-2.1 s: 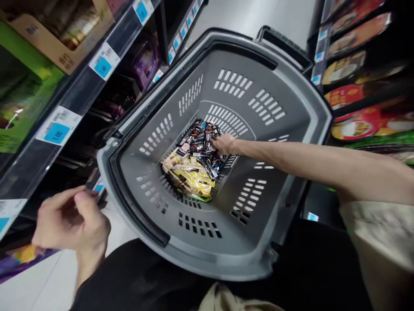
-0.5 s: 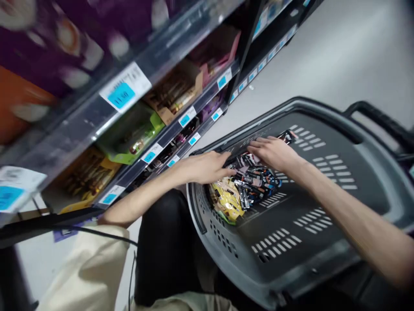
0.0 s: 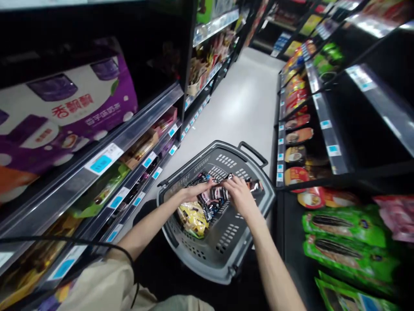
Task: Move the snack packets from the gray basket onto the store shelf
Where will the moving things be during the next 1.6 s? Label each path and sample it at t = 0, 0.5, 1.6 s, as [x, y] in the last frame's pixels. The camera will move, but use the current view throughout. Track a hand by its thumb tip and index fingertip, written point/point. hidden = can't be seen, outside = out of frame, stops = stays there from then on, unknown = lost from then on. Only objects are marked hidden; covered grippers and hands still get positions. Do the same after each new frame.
first bunch of black snack packets: [232, 186] [217, 182] [215, 165]
left hand: [217, 179]/[222, 188] [212, 180]/[213, 183] [210, 173]/[209, 171]
right hand: [230, 189]/[221, 187] [223, 191]/[213, 181] [231, 189]/[223, 170]

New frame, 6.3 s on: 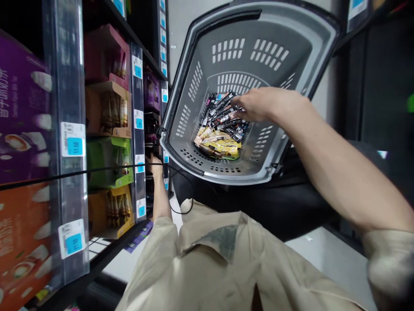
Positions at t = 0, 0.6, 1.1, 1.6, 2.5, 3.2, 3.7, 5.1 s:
second bunch of black snack packets: hidden hidden hidden hidden [228, 117] [210, 102] [197, 125] [191, 132]
black stick packet: hidden hidden hidden hidden hidden hidden [166, 122] [163, 146]
right hand: [227, 118]/[236, 108] [232, 122]/[221, 106] [225, 131]/[220, 123] [225, 108]/[219, 99] [229, 124]/[228, 116] [209, 116]/[203, 119] [191, 131]/[193, 123] [178, 150]/[188, 138]

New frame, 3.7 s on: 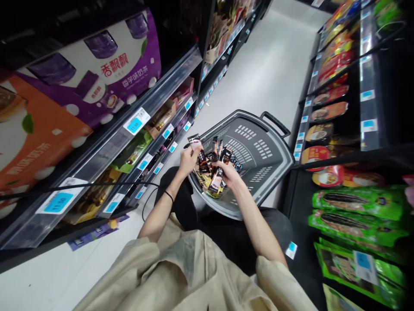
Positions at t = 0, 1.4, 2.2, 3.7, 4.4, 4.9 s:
second bunch of black snack packets: [217, 164] [217, 167] [211, 172] [205, 174] [218, 171] [212, 168]
black stick packet: [197, 149] [189, 163] [185, 175] hidden hidden hidden
left hand: [202, 147]/[201, 150] [177, 157]/[180, 152] [175, 189]/[171, 174] [161, 167]/[163, 165] [166, 171]/[167, 167] unknown
right hand: [212, 165]/[213, 160] [203, 172]/[209, 168] [196, 172]/[204, 172] [206, 165]/[205, 163] [203, 169]/[210, 171] [200, 165]/[205, 170]

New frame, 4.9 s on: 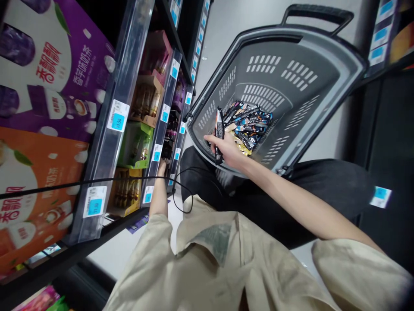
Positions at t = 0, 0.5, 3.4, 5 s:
right hand: [202, 136]/[213, 139] [208, 130]/[215, 130] [238, 154]/[233, 151] [222, 142]/[220, 139]

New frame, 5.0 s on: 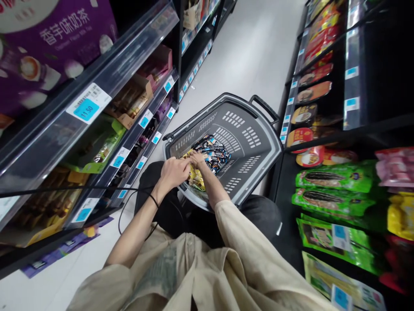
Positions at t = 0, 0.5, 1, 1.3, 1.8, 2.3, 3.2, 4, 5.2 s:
bunch of beige stick packets: [190, 156] [190, 158] [190, 161] [218, 145] [231, 142] [240, 141] [203, 149] [223, 142] [242, 137]
beige stick packet: hidden hidden hidden hidden [214, 137] [214, 134] [185, 138] [189, 141] [212, 139]
left hand: [188, 164]/[191, 162] [189, 166]/[191, 164] [187, 168]/[190, 166] [202, 152]/[201, 145] [203, 150]/[203, 146] [197, 145]/[199, 141] [187, 142]/[180, 138] [177, 136]/[168, 132] [197, 149]/[197, 147]

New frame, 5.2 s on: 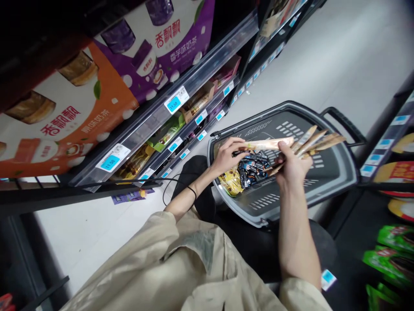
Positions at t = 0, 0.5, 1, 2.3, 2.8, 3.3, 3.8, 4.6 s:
bunch of beige stick packets: [304, 149] [302, 147] [295, 145] [290, 144] [275, 143] [257, 148] [269, 148] [277, 153]
beige stick packet: [265, 144] [233, 96] [204, 99] hidden hidden hidden hidden hidden
beige stick packet: hidden hidden hidden [257, 135] [244, 128] [239, 92] hidden hidden
left hand: [246, 151]/[246, 149] [213, 107]/[218, 105] [194, 104]/[194, 107] [241, 137]/[249, 131] [237, 117]/[238, 106] [235, 107]/[238, 88] [197, 99]/[196, 98] [246, 156]/[243, 147]
right hand: [278, 141]/[291, 149] [280, 139]/[282, 143] [295, 135]/[280, 138] [271, 135]/[273, 137] [253, 142]/[255, 144] [245, 146]/[246, 148] [258, 142]/[254, 146] [279, 135]/[269, 138]

